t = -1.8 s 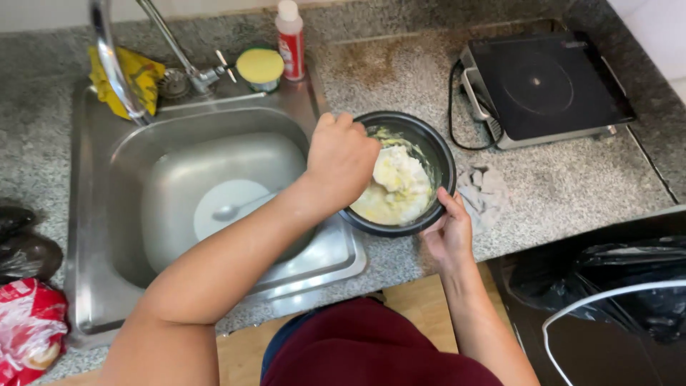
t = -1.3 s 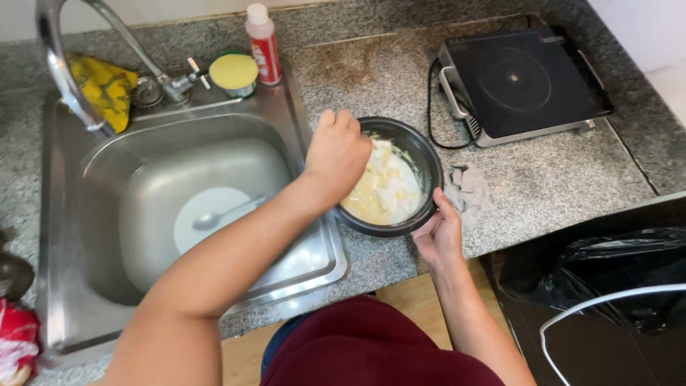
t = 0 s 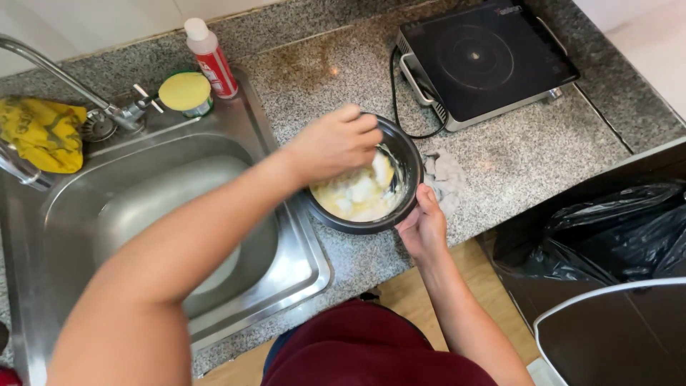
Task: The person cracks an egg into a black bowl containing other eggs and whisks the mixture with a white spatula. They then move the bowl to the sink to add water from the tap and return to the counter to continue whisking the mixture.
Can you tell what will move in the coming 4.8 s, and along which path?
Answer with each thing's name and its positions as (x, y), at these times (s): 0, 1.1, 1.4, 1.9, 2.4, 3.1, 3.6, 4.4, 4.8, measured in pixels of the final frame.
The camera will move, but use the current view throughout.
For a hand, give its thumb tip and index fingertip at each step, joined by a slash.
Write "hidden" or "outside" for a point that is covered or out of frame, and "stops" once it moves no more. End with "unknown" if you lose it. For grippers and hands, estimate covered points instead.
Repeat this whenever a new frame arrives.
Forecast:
white plastic spatula: (375, 159) (364, 178) (342, 151) (350, 189) (364, 200) (354, 191) (361, 190) hidden hidden
left hand: (361, 164)/(354, 162) (343, 182)/(345, 177) (327, 153)/(323, 143) (335, 193)/(336, 189) (348, 208)/(350, 202) (340, 186)/(341, 184) (346, 191)/(350, 190) (342, 176)/(340, 178) (362, 165)/(359, 169)

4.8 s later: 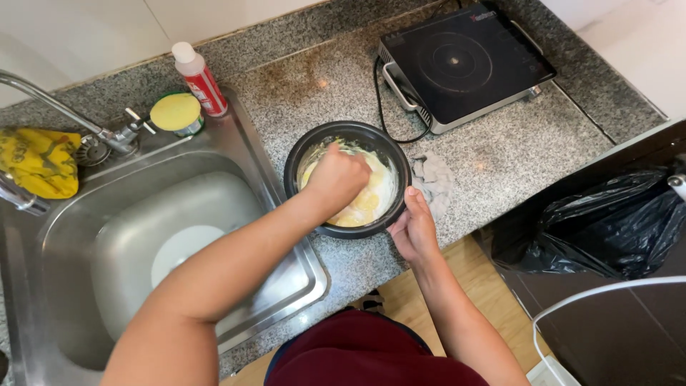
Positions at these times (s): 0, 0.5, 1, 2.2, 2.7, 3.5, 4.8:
white plastic spatula: hidden hidden hidden (343, 183) (340, 164) (362, 191) (349, 183)
left hand: (351, 172)/(348, 176) (355, 164)/(347, 161) (310, 196)/(311, 189) (321, 193)/(320, 193) (323, 170)/(323, 175) (342, 199)/(340, 199) (339, 188)/(323, 175)

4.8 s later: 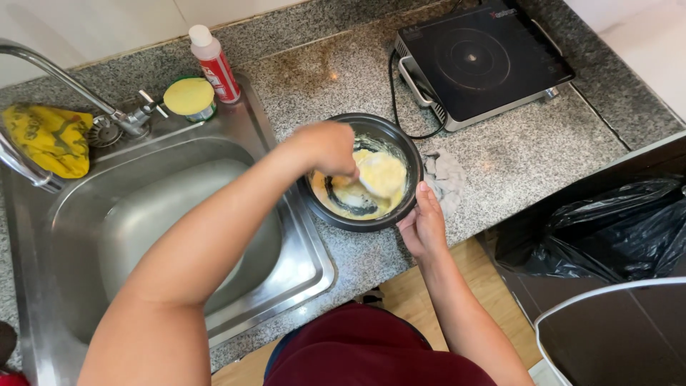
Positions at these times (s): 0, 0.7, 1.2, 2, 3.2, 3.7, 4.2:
white plastic spatula: (361, 175) hidden hidden hidden hidden (362, 199) (354, 185)
left hand: (351, 179)/(334, 166) (326, 182)/(325, 174) (331, 175)/(330, 170) (342, 161)/(340, 163) (352, 194)/(349, 190) (344, 193)/(342, 189) (347, 178)/(336, 175)

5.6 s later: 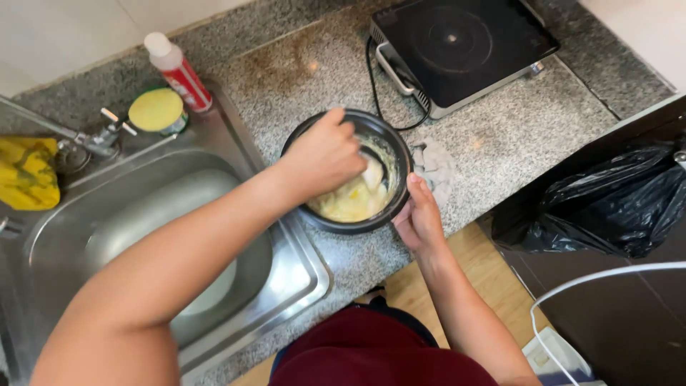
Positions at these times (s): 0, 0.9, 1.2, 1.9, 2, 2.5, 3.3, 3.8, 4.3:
white plastic spatula: (366, 166) (356, 192) (328, 147) (342, 164) (337, 155) (322, 139) (353, 173) (374, 163) hidden
left hand: (351, 166)/(341, 169) (337, 189)/(336, 179) (310, 153)/(300, 137) (326, 184)/(326, 187) (319, 171)/(320, 174) (310, 159)/(309, 161) (331, 175)/(328, 174) (352, 171)/(347, 172) (319, 172)/(318, 170)

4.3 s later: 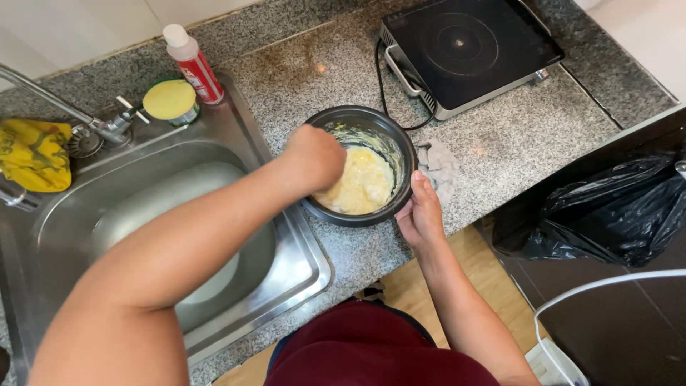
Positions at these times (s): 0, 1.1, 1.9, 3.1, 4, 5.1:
black mixing bowl: (355, 166) (358, 165) (357, 161) (358, 166) (357, 162) (157, 225)
white plastic spatula: hidden hidden hidden (358, 176) hidden (98, 272)
left hand: (324, 167)/(323, 165) (321, 151)/(320, 153) (343, 147)/(337, 152) (341, 180)/(349, 168) (336, 164)/(336, 166) (114, 266)/(117, 250)
right hand: (418, 172)/(404, 166) (421, 170)/(405, 163) (421, 170)/(405, 165) (424, 171)/(406, 163) (422, 171)/(407, 169) (248, 188)/(245, 205)

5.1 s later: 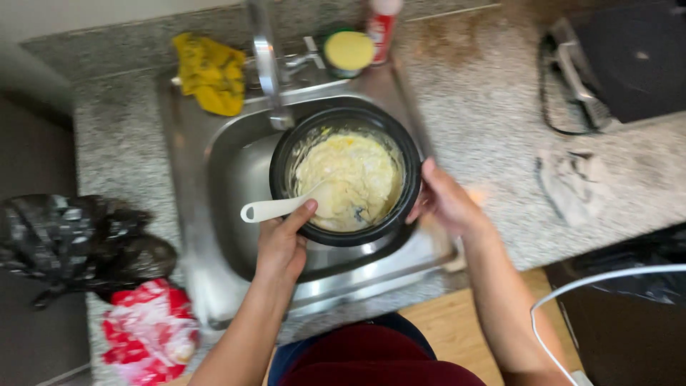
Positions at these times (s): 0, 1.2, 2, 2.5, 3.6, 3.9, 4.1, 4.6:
black mixing bowl: (345, 176) (284, 170) (272, 170) (272, 172) (275, 178) (272, 185) (288, 183) (464, 185)
white plastic spatula: (292, 206) (238, 196) (229, 196) (229, 198) (233, 202) (229, 207) (236, 202) (403, 185)
chrome cross tap handle: (313, 54) (305, 55) (301, 54) (296, 53) (291, 51) (284, 51) (290, 49) (308, 41)
left hand: (313, 204)/(304, 189) (242, 192)/(240, 184) (232, 194)/(230, 188) (233, 195)/(231, 189) (237, 202)/(234, 196) (234, 205)/(231, 199) (244, 200)/(243, 192) (415, 185)/(405, 170)
right hand: (435, 161)/(422, 177) (307, 55)/(310, 46) (304, 53)/(305, 47) (299, 50)/(302, 46) (296, 42)/(302, 43) (294, 43)/(300, 40) (318, 47)/(315, 39) (556, 187)/(555, 161)

